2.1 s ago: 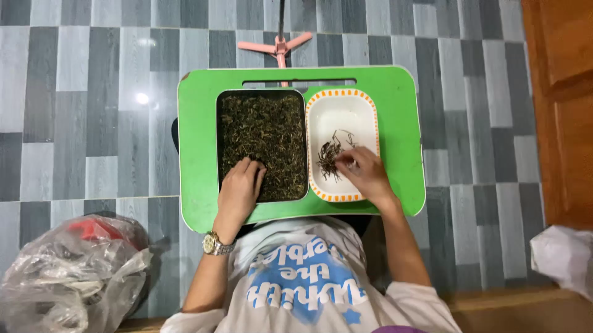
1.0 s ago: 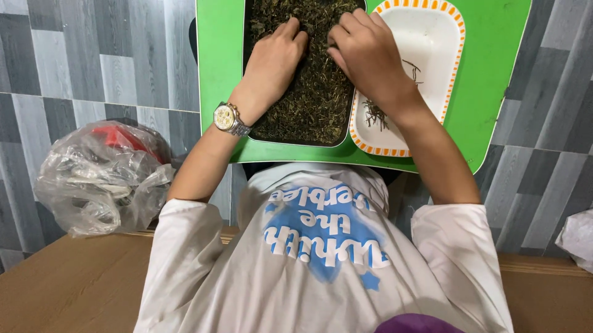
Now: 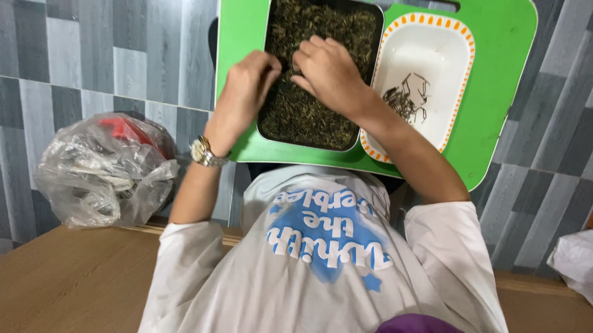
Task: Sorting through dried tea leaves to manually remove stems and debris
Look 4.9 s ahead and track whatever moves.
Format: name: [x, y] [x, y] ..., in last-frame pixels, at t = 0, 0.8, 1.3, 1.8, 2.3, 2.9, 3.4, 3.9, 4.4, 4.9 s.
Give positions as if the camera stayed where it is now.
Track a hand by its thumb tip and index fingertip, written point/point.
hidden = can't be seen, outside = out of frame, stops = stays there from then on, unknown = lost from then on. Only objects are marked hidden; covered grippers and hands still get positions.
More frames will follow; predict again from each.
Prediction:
left hand: [279, 72]/[278, 70] [273, 100]/[271, 99] [271, 104]/[267, 100] [279, 99]/[275, 95] [289, 96]/[292, 95] [297, 86]/[300, 86] [288, 94]/[289, 94] [312, 115]/[307, 115] [316, 113]/[313, 112] [317, 115]/[317, 111]
right hand: [294, 80]/[300, 64] [291, 80]/[294, 67] [298, 71]/[300, 67] [301, 68]/[305, 69] [325, 86]/[329, 85] [327, 107]/[322, 96] [324, 105]/[321, 98] [325, 109]/[325, 104] [331, 105]/[335, 99] [322, 107]/[326, 107]

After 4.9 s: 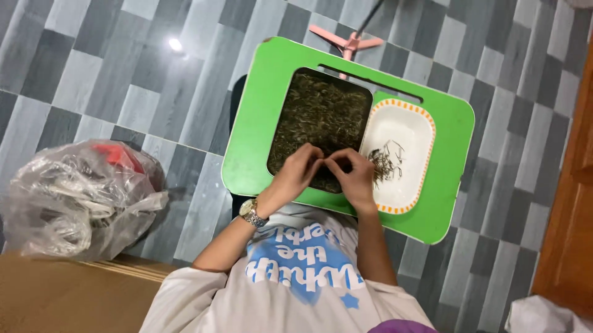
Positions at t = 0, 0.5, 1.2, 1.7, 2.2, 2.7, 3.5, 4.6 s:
thin brown tea stem: [324, 160] [330, 163] [323, 164] [324, 166] [329, 167] [379, 171] hidden hidden
left hand: [324, 161]/[323, 158] [324, 166]/[322, 163] [324, 169]/[319, 168] [325, 174]/[319, 170] [327, 172]/[320, 168] [296, 151]/[307, 141] [311, 152]/[306, 140] [302, 145]/[305, 140]
right hand: [326, 156]/[329, 157] [337, 164]/[337, 162] [321, 166]/[327, 167] [325, 165]/[328, 169] [332, 163]/[333, 167] [383, 175]/[386, 176] [312, 155]/[313, 148] [309, 153]/[310, 148]

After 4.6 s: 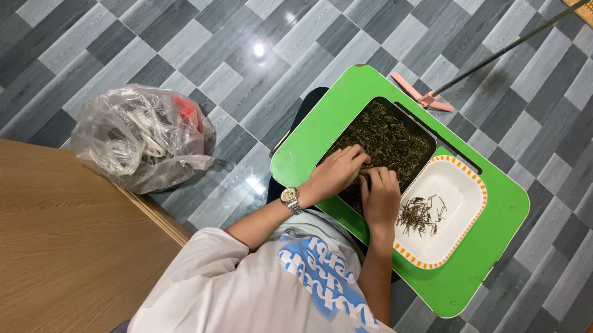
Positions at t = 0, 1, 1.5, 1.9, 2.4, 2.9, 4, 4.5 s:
thin brown tea stem: hidden hidden [367, 168] [370, 170] [370, 171] [422, 218] hidden hidden
left hand: [360, 167]/[364, 164] [360, 174]/[361, 164] [366, 172]/[365, 164] [365, 172]/[366, 169] [367, 170]/[371, 166] [373, 166]/[377, 165] [358, 142]/[381, 143] [396, 203]/[400, 200]
right hand: [361, 177]/[364, 174] [363, 178]/[368, 166] [365, 175]/[369, 169] [365, 175]/[370, 172] [371, 175]/[373, 177] [423, 216]/[426, 227] [429, 223]/[431, 231] [405, 207]/[406, 209]

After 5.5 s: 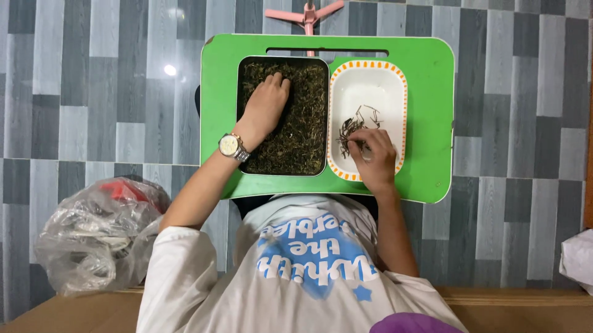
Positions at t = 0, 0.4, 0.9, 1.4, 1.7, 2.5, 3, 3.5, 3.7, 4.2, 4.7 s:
thin brown tea stem: hidden hidden hidden hidden hidden [293, 125] [353, 141] [351, 143] [349, 145] [349, 144] [356, 144]
left hand: [274, 101]/[283, 88] [272, 114]/[278, 110] [279, 92]/[270, 93] [269, 95]/[280, 88] [262, 98]/[274, 94] [280, 113]/[293, 129] [343, 149]/[347, 149] [338, 147]/[345, 148] [344, 151]/[344, 149] [349, 146]/[347, 143] [281, 120]/[274, 101]

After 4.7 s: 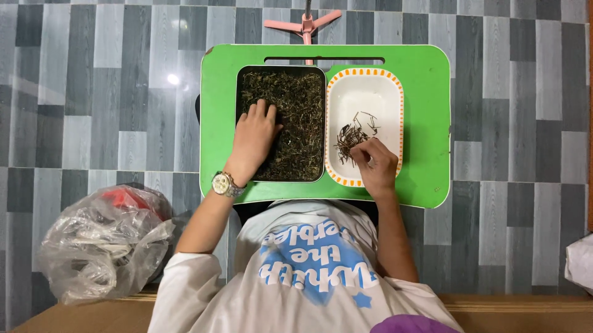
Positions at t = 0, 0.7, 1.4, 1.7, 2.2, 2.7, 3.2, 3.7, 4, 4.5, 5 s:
thin brown tea stem: hidden hidden hidden hidden hidden hidden hidden hidden hidden [296, 146] [321, 158]
left hand: [279, 127]/[272, 109] [278, 121]/[271, 121] [263, 110]/[272, 104] [272, 105]/[278, 97] [283, 104]/[292, 97] [273, 114]/[279, 109] [268, 137]/[278, 131] [282, 136]/[280, 133] [284, 137]/[283, 136] [300, 149]/[295, 150] [320, 162]/[316, 161]
right hand: [352, 145]/[353, 154] [350, 144]/[350, 143] [350, 140]/[348, 143] [349, 141]/[346, 144] [346, 146]/[346, 145] [346, 147]/[346, 146] [343, 96]/[353, 82] unknown

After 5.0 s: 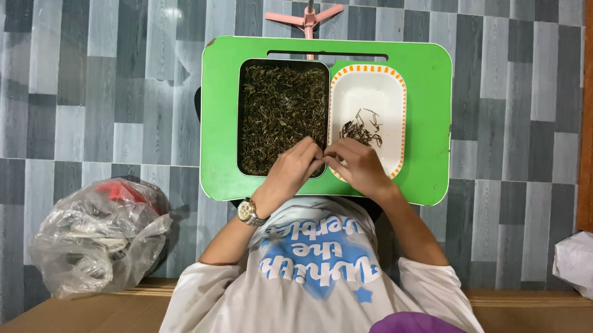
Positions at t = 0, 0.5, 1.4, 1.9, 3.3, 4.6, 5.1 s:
thin brown tea stem: [323, 155] [369, 146] hidden hidden hidden hidden hidden
thin brown tea stem: hidden hidden hidden [287, 135] [309, 155] [362, 148] hidden
left hand: [322, 159]/[318, 158] [286, 159]/[272, 139] [284, 144]/[292, 132] [285, 143]/[289, 138] [312, 160]/[308, 159] [292, 138]/[282, 138] [285, 138]/[279, 141]
right hand: [325, 157]/[326, 154] [365, 151]/[372, 146] [352, 147]/[354, 148] [352, 148]/[354, 148] [313, 157]/[313, 157] [369, 148]/[368, 142] unknown

